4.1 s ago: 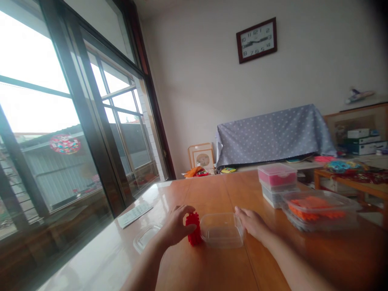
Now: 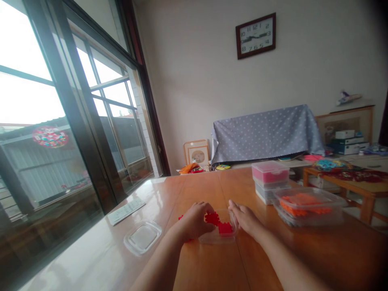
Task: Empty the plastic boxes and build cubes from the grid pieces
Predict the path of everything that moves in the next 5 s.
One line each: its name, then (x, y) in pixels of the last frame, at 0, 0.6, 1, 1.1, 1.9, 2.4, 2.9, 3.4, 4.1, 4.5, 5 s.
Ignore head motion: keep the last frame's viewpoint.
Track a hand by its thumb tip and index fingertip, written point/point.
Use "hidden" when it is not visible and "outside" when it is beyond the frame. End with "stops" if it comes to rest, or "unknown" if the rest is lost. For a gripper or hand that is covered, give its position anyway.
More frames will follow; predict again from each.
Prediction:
red grid piece: (212, 218) (225, 225) stops
red grid piece: hidden (185, 219) (185, 219) (185, 219) (185, 219) (184, 218) (207, 223) (209, 230) (205, 229) stops
left hand: (211, 228)/(213, 217) (219, 225)/(221, 219) (219, 225)/(222, 226) (218, 225)/(222, 225) (182, 228)/(185, 212) (181, 228)/(185, 212) (208, 234)/(208, 221) (205, 227)/(211, 228) (190, 219)/(196, 216) (181, 229)/(185, 215) (187, 225)/(191, 213)

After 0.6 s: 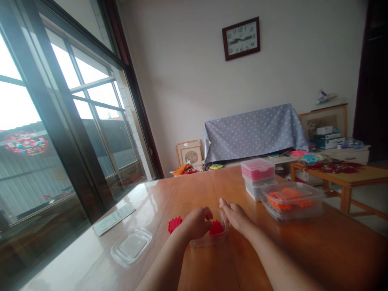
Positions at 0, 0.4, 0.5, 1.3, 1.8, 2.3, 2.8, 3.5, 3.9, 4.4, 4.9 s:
red grid piece: (175, 223) (175, 223) (175, 223) (175, 223) (174, 223) (198, 226) (200, 233) (196, 233) (196, 233) (196, 233) hidden
red grid piece: hidden hidden hidden hidden hidden hidden hidden hidden (174, 224) (178, 220) (197, 229)
left hand: (209, 226)/(212, 221) (209, 227)/(213, 227) (208, 227)/(212, 226) (171, 233)/(174, 216) (170, 233)/(175, 216) (198, 237)/(198, 224) (195, 230)/(201, 230) (179, 223)/(186, 220) (170, 235)/(175, 219) (176, 230)/(180, 217) (192, 234)/(196, 225)

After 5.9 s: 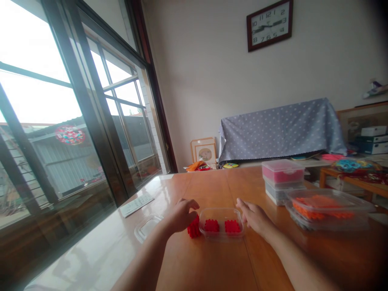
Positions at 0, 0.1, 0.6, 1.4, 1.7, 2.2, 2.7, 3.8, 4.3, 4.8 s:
red grid piece: (194, 218) (194, 218) (191, 218) (229, 220) (233, 223) stops
red grid piece: hidden hidden hidden (192, 218) (192, 218) (192, 218) (192, 218) (205, 212) (213, 223) (217, 224)
left hand: (194, 215)/(200, 210) (191, 217)/(195, 209) (187, 226)/(192, 213) (229, 229)/(230, 218) (224, 223)/(229, 221) (201, 210)/(206, 207) (188, 227)/(193, 213) (203, 220)/(206, 212) (207, 222)/(213, 220) (216, 221)/(214, 235)

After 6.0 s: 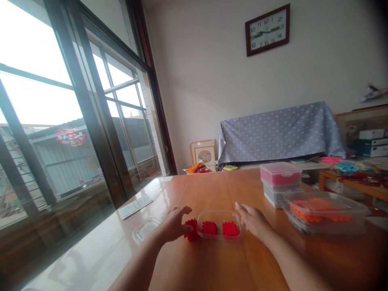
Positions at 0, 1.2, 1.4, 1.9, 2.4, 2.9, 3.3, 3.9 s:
red grid piece: (191, 224) (180, 217) (200, 213) (229, 226) stops
left hand: (188, 229)/(192, 213) (184, 228)/(184, 218) (202, 224)/(202, 211) (227, 230)/(228, 218) (228, 229)/(230, 233) (226, 227)/(232, 230) (223, 224)/(230, 222) (187, 208)/(188, 205)
right hand: (237, 204)/(241, 219) (237, 204)/(241, 219) (237, 204)/(240, 218) (238, 202)/(242, 217) (239, 209)/(239, 216) (238, 213)/(236, 214) (237, 210)/(237, 217) (238, 206)/(241, 218)

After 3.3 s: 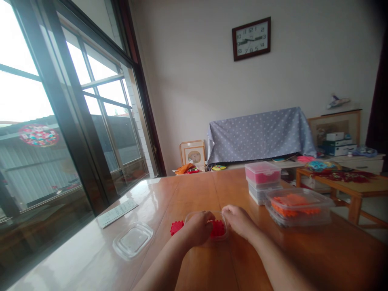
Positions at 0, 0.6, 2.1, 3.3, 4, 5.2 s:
red grid piece: (177, 226) (177, 226) (176, 226) (197, 230) stops
red grid piece: hidden hidden hidden hidden (177, 230) (200, 216)
left hand: (209, 225)/(216, 222) (173, 211)/(174, 208) (173, 235)/(174, 221) (194, 231)/(197, 244) (171, 227)/(173, 219) (195, 225)/(197, 220)

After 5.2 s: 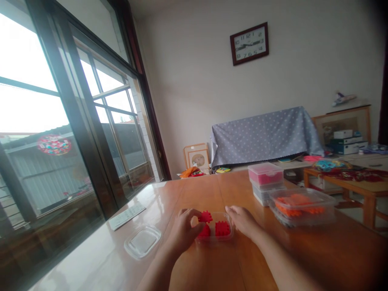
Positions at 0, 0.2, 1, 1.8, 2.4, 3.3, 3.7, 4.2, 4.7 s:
red grid piece: (205, 217) (217, 221) (224, 226) stops
red grid piece: hidden (183, 230) (183, 230) (183, 232) (195, 223) (203, 229) stops
red grid piece: hidden hidden hidden hidden hidden hidden (184, 234) (183, 233) (181, 224)
left hand: (201, 225)/(202, 220) (214, 230)/(215, 223) (218, 226)/(222, 232) (183, 243)/(184, 226) (191, 232)/(194, 221) (199, 231)/(203, 234) (178, 231)/(182, 222) (180, 243)/(182, 229) (178, 231)/(178, 223)

